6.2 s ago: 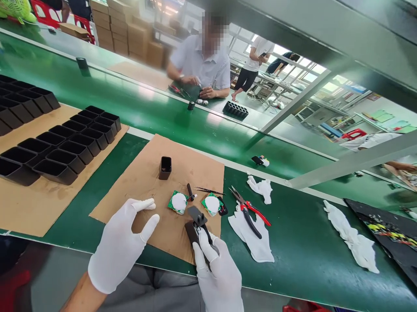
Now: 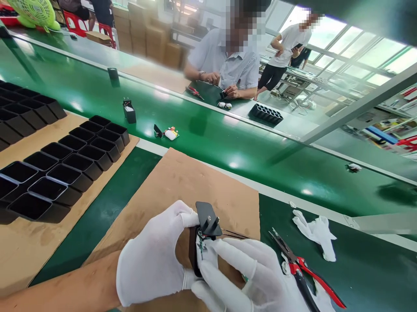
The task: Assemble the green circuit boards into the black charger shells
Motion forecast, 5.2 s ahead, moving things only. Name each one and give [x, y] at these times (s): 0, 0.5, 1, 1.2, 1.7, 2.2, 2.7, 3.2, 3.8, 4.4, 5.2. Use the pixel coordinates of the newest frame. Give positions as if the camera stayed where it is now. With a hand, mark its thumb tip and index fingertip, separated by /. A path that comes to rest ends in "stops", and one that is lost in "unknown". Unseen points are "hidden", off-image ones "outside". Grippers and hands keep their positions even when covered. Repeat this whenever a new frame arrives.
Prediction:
black charger shell: [197, 251] [197, 240] [195, 239] [194, 239] [211, 242] [237, 246] [208, 252] [182, 259] [178, 252] [174, 263] hidden
green circuit board with plug cap: [208, 255] [204, 248] [199, 240] [201, 240] [212, 230] [229, 216] [208, 239] [185, 265] [180, 255] [176, 266] hidden
left hand: [199, 263]/[211, 229] [198, 242]/[198, 224] [195, 236]/[191, 231] [200, 236]/[196, 231] [200, 242]/[201, 213] [199, 238]/[200, 216] [144, 161]/[143, 154] [161, 172]/[162, 166] [169, 179]/[172, 175] [169, 181]/[172, 176] [172, 184]/[175, 178]

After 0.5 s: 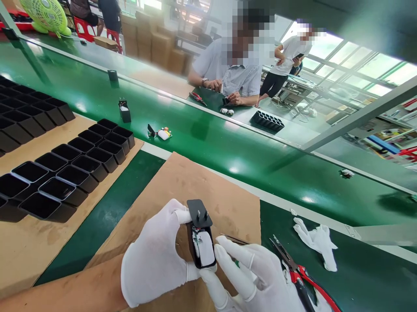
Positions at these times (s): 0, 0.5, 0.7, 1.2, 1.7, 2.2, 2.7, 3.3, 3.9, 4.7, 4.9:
black charger shell: [201, 244] [199, 243] [198, 243] [215, 246] [242, 250] [214, 256] [189, 261] [185, 255] [181, 265] hidden [274, 260]
green circuit board with plug cap: [207, 252] [203, 244] [205, 244] [217, 235] [234, 222] [214, 243] [193, 267] [187, 258] [184, 268] hidden [283, 228]
left hand: [200, 247]/[201, 229] [197, 241]/[193, 236] [202, 240]/[198, 236] [202, 247]/[204, 218] [202, 242]/[203, 221] [150, 166]/[148, 159] [166, 177]/[167, 170] [174, 184]/[176, 180] [173, 186]/[176, 181] [176, 189]/[178, 182] [179, 196]/[183, 187]

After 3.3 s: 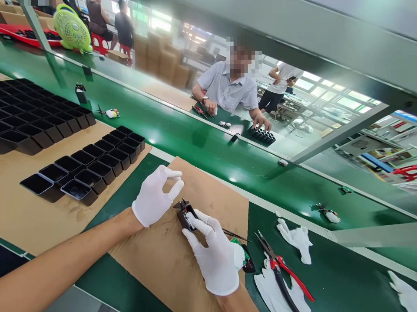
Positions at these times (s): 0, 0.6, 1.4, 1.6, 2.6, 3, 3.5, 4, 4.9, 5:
black charger shell: [188, 218] [186, 222] [243, 200] [237, 210] [203, 226] [248, 170] [220, 157] stops
green circuit board with plug cap: [190, 218] [188, 220] [262, 193] [242, 193] [206, 226] [252, 167] [223, 153] stops
black charger shell: [79, 192] [79, 192] [79, 192] [79, 192] [79, 192] [79, 192] [79, 192] [72, 195] [203, 232] [203, 231]
green circuit board with plug cap: [331, 216] [331, 216] [331, 216] [331, 216] [331, 216] [331, 216] [264, 177] [271, 172] [242, 246] [237, 248]
left hand: [178, 180]/[180, 177] [178, 182]/[180, 178] [180, 184]/[182, 179] [182, 190]/[185, 183] [178, 183]/[178, 177] [181, 187]/[182, 181] [186, 190]/[187, 183] [90, 192]/[84, 191] [196, 246]/[201, 222] [196, 244]/[201, 226]
right hand: [190, 227]/[188, 216] [190, 227]/[186, 208] [238, 212]/[224, 210] [233, 216]/[215, 216] [195, 232]/[191, 221] [235, 167]/[239, 164] [258, 179]/[261, 176] [264, 162]/[263, 171] [250, 259]/[243, 230] [246, 260]/[238, 226]

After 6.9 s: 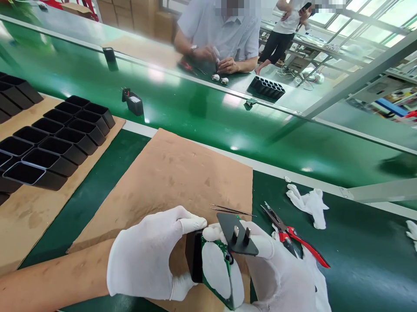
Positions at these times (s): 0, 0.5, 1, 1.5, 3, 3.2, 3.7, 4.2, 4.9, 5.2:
black charger shell: [195, 256] [193, 253] [192, 253] [191, 254] [196, 247] [194, 248] [189, 248] stops
green circuit board with plug cap: [218, 271] [211, 265] [210, 264] [205, 260] hidden [220, 273] [209, 265] [207, 264] [201, 257] [201, 254]
left hand: [190, 266]/[208, 226] [186, 263]/[207, 227] [184, 268]/[206, 227] [183, 266]/[209, 228] [185, 257]/[203, 219] stops
right hand: [212, 308]/[217, 231] [201, 299]/[210, 240] [199, 295]/[208, 238] [192, 283]/[201, 236] unknown

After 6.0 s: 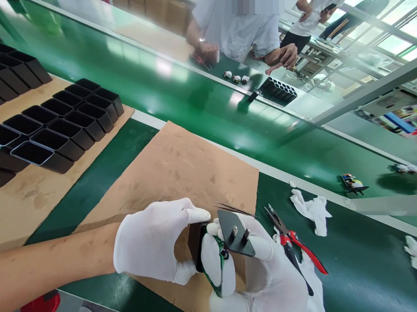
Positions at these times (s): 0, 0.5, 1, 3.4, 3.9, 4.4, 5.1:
green circuit board with plug cap: [217, 263] [214, 260] [208, 253] hidden hidden hidden hidden
left hand: [192, 260]/[209, 219] [190, 256]/[210, 221] [197, 267]/[213, 223] unknown
right hand: [201, 292]/[219, 235] [198, 287]/[214, 234] [189, 272]/[204, 230] unknown

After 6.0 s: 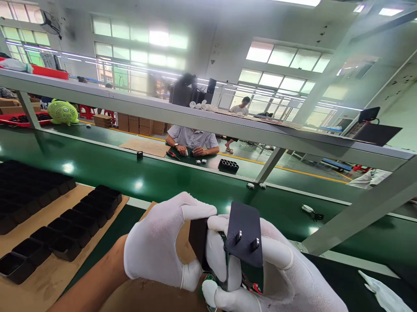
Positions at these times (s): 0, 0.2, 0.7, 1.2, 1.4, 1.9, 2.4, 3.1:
black charger shell: [199, 243] [199, 243] [198, 243] [199, 243] [199, 243] [200, 244] [201, 243] [209, 238]
green circuit board with plug cap: [222, 258] [223, 259] [221, 258] [223, 257] [223, 258] [223, 256] [219, 254] [216, 240]
left hand: [197, 256]/[219, 215] [198, 256]/[218, 216] [196, 255]/[218, 217] [199, 256]/[220, 216] [199, 256]/[219, 218] [203, 256]/[220, 219] [211, 266]/[224, 223] [203, 246]/[222, 221]
right hand: [212, 296]/[229, 244] [210, 291]/[226, 244] [207, 285]/[225, 241] [209, 282]/[224, 238] [211, 282]/[225, 239] [210, 281]/[221, 237] [206, 275]/[215, 232] [218, 216]/[214, 213]

